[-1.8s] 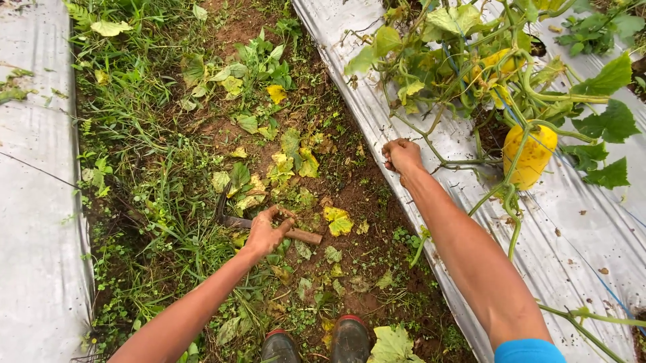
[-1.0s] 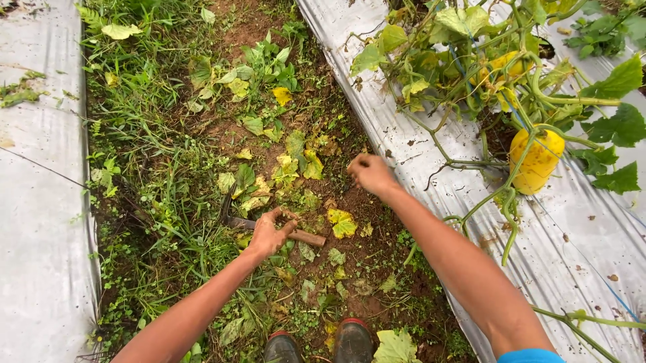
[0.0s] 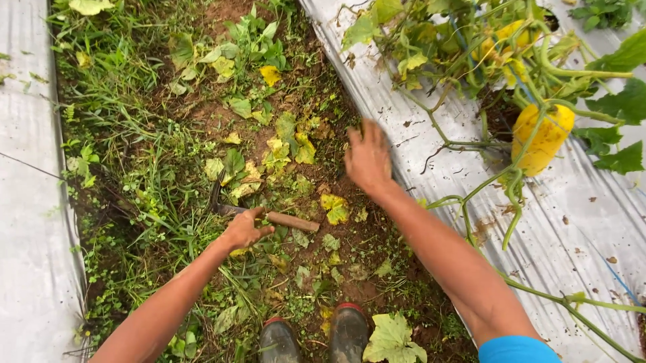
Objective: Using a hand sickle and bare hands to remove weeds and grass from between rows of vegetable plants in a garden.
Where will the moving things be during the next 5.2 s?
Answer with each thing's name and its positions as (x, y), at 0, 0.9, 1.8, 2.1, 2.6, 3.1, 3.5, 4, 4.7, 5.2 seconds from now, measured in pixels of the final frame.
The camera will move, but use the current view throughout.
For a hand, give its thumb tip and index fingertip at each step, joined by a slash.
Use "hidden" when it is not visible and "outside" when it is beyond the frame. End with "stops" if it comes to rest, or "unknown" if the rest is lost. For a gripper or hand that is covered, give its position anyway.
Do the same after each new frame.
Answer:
left hand: (276, 230)/(267, 214) (274, 228)/(273, 218) (277, 226)/(278, 215) (274, 226)/(277, 215) (275, 225)/(277, 215) (276, 225)/(278, 216) (276, 224)/(276, 215) (279, 225)/(280, 215) (279, 221)/(280, 222) (277, 218)/(274, 221)
right hand: (352, 151)/(350, 132) (342, 148)/(334, 134) (359, 149)/(352, 142) (360, 157)/(356, 154) (366, 148)/(363, 147) (370, 144)/(365, 142) (360, 156)/(354, 154) (330, 167)/(331, 167) (344, 153)/(346, 154) (351, 149)/(352, 150)

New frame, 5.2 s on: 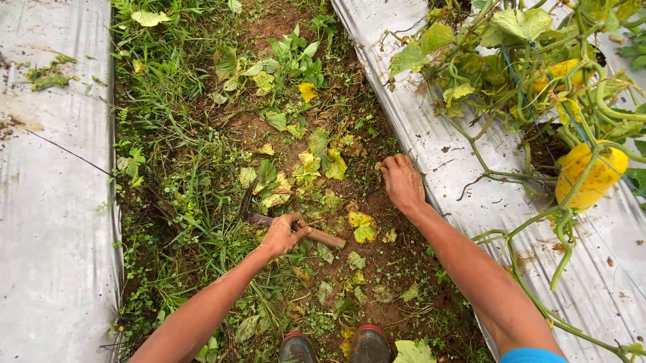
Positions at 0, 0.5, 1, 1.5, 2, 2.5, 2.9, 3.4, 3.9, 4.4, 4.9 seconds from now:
left hand: (306, 232)/(302, 233) (307, 231)/(304, 233) (306, 231)/(304, 232) (306, 232)/(303, 233) (312, 232)/(309, 234) (310, 234)/(307, 238) (310, 237)/(308, 240) (311, 234)/(308, 236) (309, 232)/(305, 234) (307, 229)/(304, 231) (293, 226)/(291, 219)
right hand: (384, 170)/(384, 170) (385, 169)/(385, 168) (387, 169)/(386, 168) (386, 170)/(387, 170) (383, 170)/(386, 170) (385, 171)/(387, 169) (386, 171)/(386, 170) (386, 170)/(386, 168) (388, 169)/(388, 168) (386, 165)/(388, 167) (367, 195)/(370, 193)

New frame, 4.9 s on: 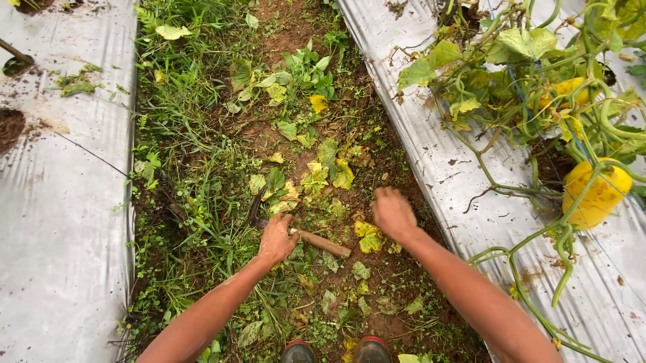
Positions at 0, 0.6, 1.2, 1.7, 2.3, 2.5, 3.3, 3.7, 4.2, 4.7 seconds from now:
hand sickle with wooden handle: (288, 229) (289, 236) (284, 243) (281, 233) (296, 255) (304, 248) (312, 260) (313, 248) (316, 255) (326, 255)
left hand: (300, 235)/(297, 227) (284, 256)/(280, 236) (287, 252)/(284, 229) (286, 241)/(287, 220) (292, 239)/(293, 233) (300, 241)/(295, 236) (285, 247)/(290, 232) (291, 241)/(286, 230) (282, 244)/(282, 231) (285, 241)/(286, 231)
right hand: (374, 206)/(376, 204) (337, 267)/(342, 254) (318, 288)/(299, 251) (307, 270)/(311, 256) (334, 289)/(339, 267) (341, 283)/(336, 276) (346, 287)/(345, 290) (351, 280)/(342, 288) (348, 283)/(343, 283) (348, 279)/(351, 262)

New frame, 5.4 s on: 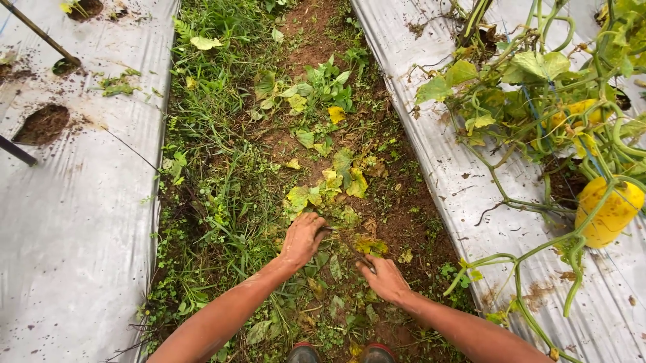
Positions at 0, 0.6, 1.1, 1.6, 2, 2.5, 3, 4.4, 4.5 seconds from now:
left hand: (328, 233)/(328, 229) (331, 235)/(333, 226) (325, 233)/(324, 224) (320, 232)/(315, 219) (317, 232)/(313, 220) (315, 232)/(310, 218) stops
right hand: (359, 267)/(359, 263) (358, 266)/(362, 258) (360, 264)/(364, 255) stops

